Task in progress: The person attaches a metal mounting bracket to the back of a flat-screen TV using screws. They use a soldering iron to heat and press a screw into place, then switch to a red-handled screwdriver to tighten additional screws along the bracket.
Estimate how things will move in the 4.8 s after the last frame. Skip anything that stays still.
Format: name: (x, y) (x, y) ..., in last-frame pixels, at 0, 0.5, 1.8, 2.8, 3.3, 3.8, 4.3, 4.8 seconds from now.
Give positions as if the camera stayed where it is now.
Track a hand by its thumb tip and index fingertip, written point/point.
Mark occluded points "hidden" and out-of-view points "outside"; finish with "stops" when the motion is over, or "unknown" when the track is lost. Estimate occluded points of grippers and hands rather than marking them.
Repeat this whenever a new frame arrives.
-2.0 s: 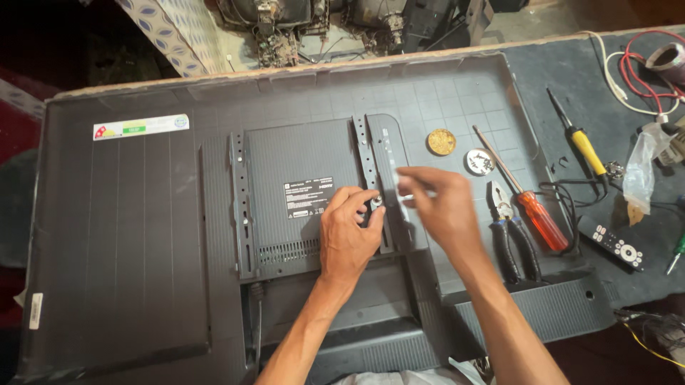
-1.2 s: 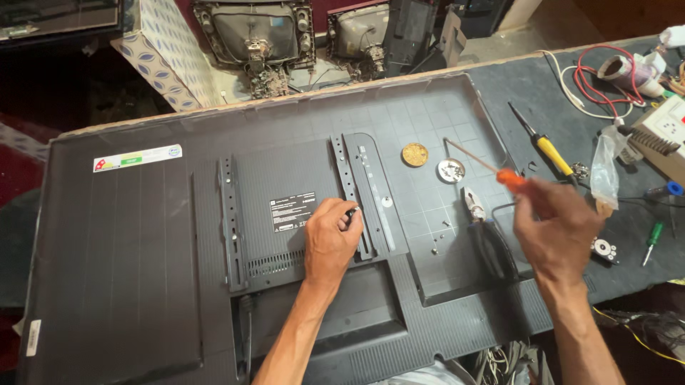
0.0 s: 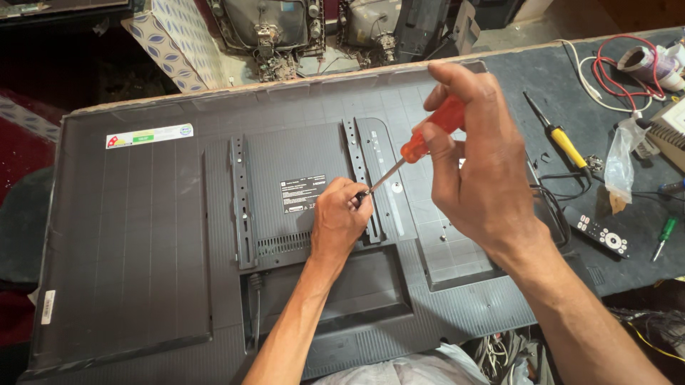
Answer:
red-handled screwdriver: (422, 144) (411, 146) (390, 124) (386, 120) (376, 122) (377, 131) (381, 130) (383, 129)
right hand: (425, 125)/(435, 68) (417, 127)/(423, 75) (376, 141)/(390, 45) (367, 140)/(380, 35) (364, 141)/(374, 42) (369, 148)/(369, 56) (360, 148)/(377, 61) (369, 149)/(382, 66)

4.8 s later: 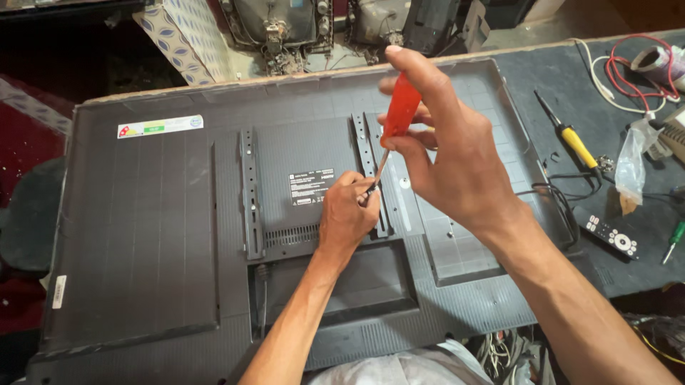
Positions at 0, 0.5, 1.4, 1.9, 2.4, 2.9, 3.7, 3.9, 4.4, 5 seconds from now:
red-handled screwdriver: (397, 120) (401, 118) (398, 130) (403, 127) (570, 113) (638, 118) (605, 121) stops
yellow soldering iron: (574, 142) (574, 142) (574, 142) (574, 142) (574, 142) (574, 142) (574, 142) (581, 145) (597, 123) (535, 138)
left hand: (375, 190)/(375, 179) (374, 194)/(376, 180) (376, 191)/(376, 181) (374, 190)/(374, 177) (373, 191)/(371, 181) (361, 196)/(359, 187) (345, 200)/(343, 189) (348, 202)/(345, 186) (353, 199)/(350, 187) (363, 195)/(361, 182)
right hand: (379, 142)/(396, 57) (377, 141)/(398, 43) (373, 142)/(379, 54) (380, 150)/(386, 60) (542, 124)/(626, 123) (613, 123)/(653, 134) (574, 134)/(579, 116) (545, 147)/(560, 132) (565, 136)/(574, 129) (502, 158)/(502, 146)

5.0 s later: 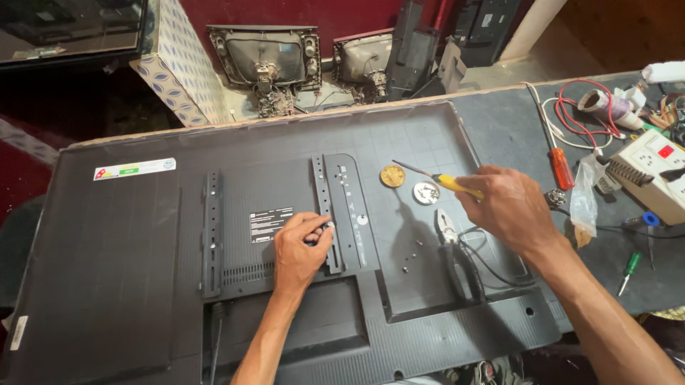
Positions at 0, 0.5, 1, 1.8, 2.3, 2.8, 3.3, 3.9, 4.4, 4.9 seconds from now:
yellow soldering iron: (452, 183) (436, 191) (433, 191) (351, 260) (327, 284) (267, 276) (215, 206) (214, 198) (206, 198) (216, 202)
left hand: (331, 228)/(329, 215) (336, 227)/(334, 210) (341, 233)/(319, 196) (404, 287)/(417, 245) (401, 266)/(407, 237) (373, 249)/(365, 219) (354, 243)/(336, 224) (354, 239)/(339, 220) stops
right hand: (458, 192)/(458, 181) (459, 198)/(458, 187) (461, 198)/(461, 188) (434, 266)/(439, 246) (420, 306)/(431, 309) (409, 237)/(413, 227) (375, 185)/(395, 167) (369, 180)/(384, 163) (364, 178)/(379, 161) (352, 187)/(358, 170)

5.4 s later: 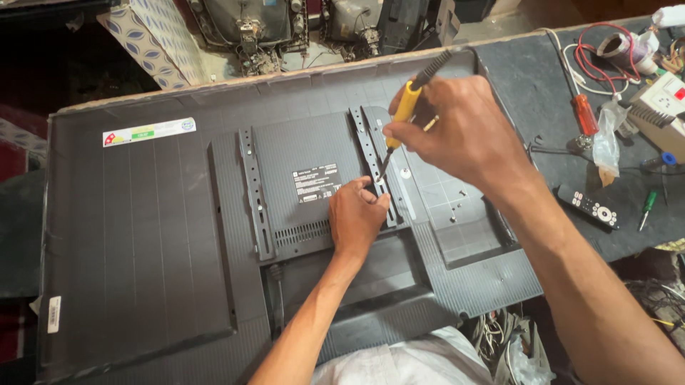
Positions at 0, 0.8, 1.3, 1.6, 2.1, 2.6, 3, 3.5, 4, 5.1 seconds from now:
yellow soldering iron: (405, 110) (401, 99) (400, 95) (398, 96) (394, 99) (395, 99) (391, 95) (400, 98) (397, 98) (401, 104)
right hand: (391, 125)/(400, 113) (385, 116)/(398, 110) (385, 111)/(404, 107) (392, 116)/(394, 107) (389, 119)/(388, 109) (388, 120)/(388, 114) (381, 116)/(388, 110) (390, 112)/(392, 110) (388, 112)/(388, 112) (386, 120)/(391, 112)

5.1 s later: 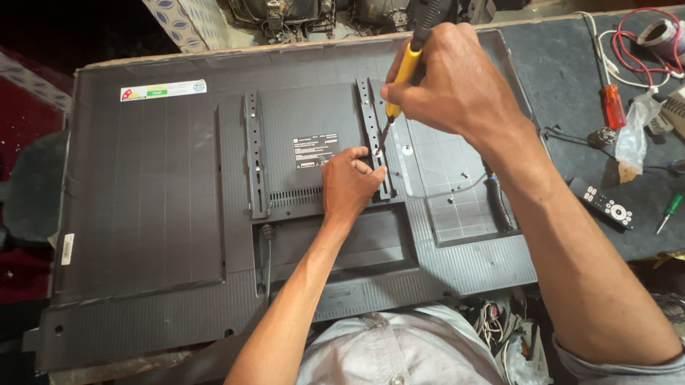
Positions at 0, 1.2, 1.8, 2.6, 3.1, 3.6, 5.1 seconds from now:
right hand: (387, 90)/(394, 83) (387, 95)/(394, 82) (382, 90)/(390, 78) (384, 87)/(398, 81) (383, 91)/(395, 88) (387, 88)/(403, 87) (384, 83)/(409, 85)

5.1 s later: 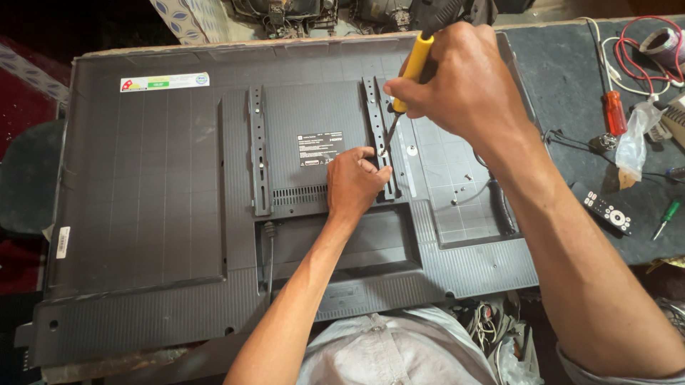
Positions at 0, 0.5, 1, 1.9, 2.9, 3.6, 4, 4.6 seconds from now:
right hand: (391, 82)/(416, 85) (396, 92)/(408, 84) (396, 90)/(407, 84) (392, 81)/(403, 77) (400, 86)/(414, 86) (395, 83)/(410, 73) (397, 86)/(411, 75) (395, 85)/(416, 57)

